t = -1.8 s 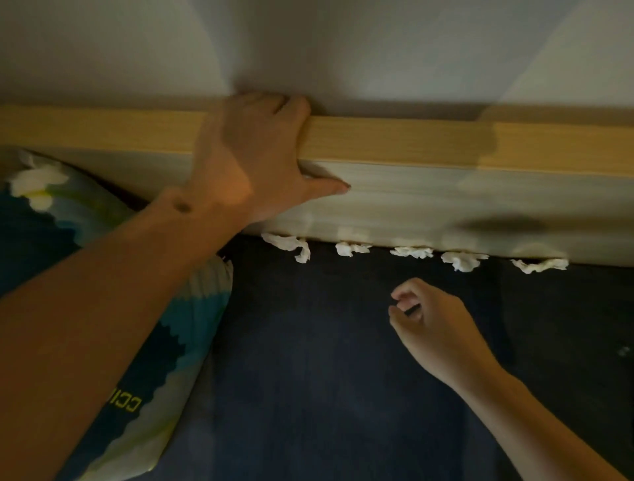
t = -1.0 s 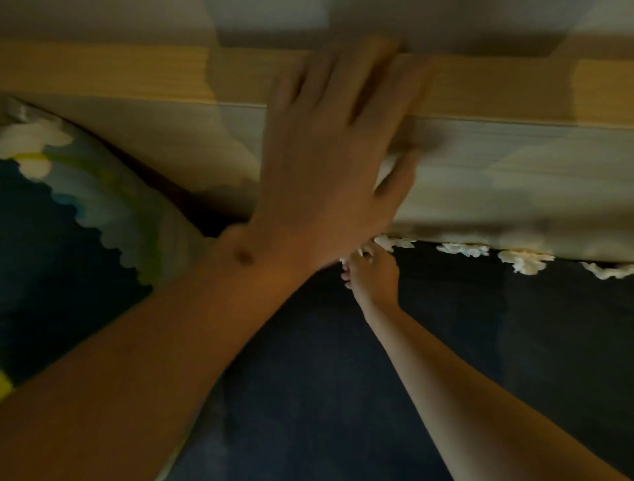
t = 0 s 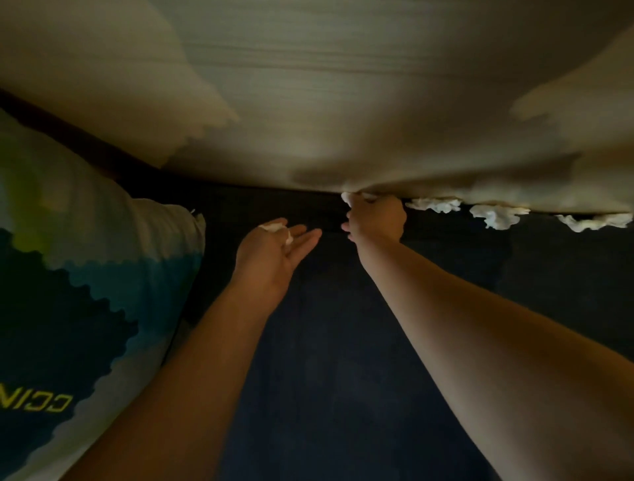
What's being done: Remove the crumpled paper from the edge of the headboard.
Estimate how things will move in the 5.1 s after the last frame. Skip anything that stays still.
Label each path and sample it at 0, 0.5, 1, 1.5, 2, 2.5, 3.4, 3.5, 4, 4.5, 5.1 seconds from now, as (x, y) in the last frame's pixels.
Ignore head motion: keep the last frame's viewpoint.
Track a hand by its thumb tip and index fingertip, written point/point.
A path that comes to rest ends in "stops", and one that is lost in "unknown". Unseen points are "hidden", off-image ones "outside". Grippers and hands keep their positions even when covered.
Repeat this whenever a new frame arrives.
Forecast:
crumpled white paper: (277, 231) (312, 223) (310, 219) (329, 221) (336, 218) (395, 219) (409, 206) (412, 205) (469, 225) (452, 216) (449, 219)
crumpled white paper: (354, 197) (365, 206) (372, 213) (354, 235) (336, 256) (391, 257) (416, 238) (418, 237) hidden hidden hidden
crumpled white paper: (435, 204) (435, 204) (435, 204) (435, 204) (427, 204) (412, 274) (442, 245) (448, 246) (460, 256) (472, 265) (469, 270)
crumpled white paper: (498, 215) (498, 215) (498, 215) (498, 215) (498, 215) (498, 215) (497, 211) (493, 213) (459, 258) (432, 250) (427, 255)
crumpled white paper: (594, 221) (594, 221) (594, 221) (594, 221) (594, 221) (594, 221) (594, 221) (594, 221) (594, 221) (571, 226) (532, 233)
left hand: (290, 234)/(290, 218) (312, 217)/(326, 225) (303, 213)/(323, 222) (309, 220)/(330, 230) (319, 212)/(343, 220) (370, 214)/(416, 226) (390, 207)/(402, 218) (396, 207)/(410, 211) (442, 216)/(461, 223) (430, 209)/(442, 217) (419, 209)/(445, 222)
right hand: (348, 194)/(351, 203) (353, 202)/(370, 208) (363, 221)/(359, 223) (399, 238)/(418, 232) (422, 205)/(419, 206) (404, 272)/(404, 282) (506, 214)/(500, 217) (504, 215)/(494, 216) (458, 264)/(449, 254) (552, 207)/(578, 221) (517, 225)/(513, 238)

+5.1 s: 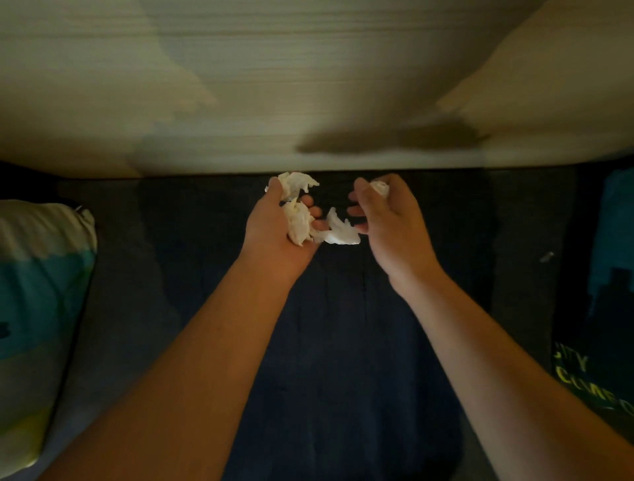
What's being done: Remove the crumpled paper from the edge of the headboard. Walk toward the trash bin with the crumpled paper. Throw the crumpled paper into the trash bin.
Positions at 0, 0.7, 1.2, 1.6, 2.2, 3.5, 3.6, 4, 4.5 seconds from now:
crumpled white paper: (295, 183) (63, 246) hidden hidden hidden hidden hidden outside hidden
crumpled white paper: (339, 231) (154, 359) hidden hidden hidden hidden hidden outside hidden
crumpled white paper: (298, 222) (47, 350) hidden hidden hidden hidden hidden outside outside
crumpled white paper: (379, 188) (305, 186) hidden hidden hidden hidden hidden outside outside
left hand: (282, 179)/(308, 189) (18, 243)/(84, 244) unknown
right hand: (362, 182)/(360, 195) (261, 145)/(249, 178) unknown

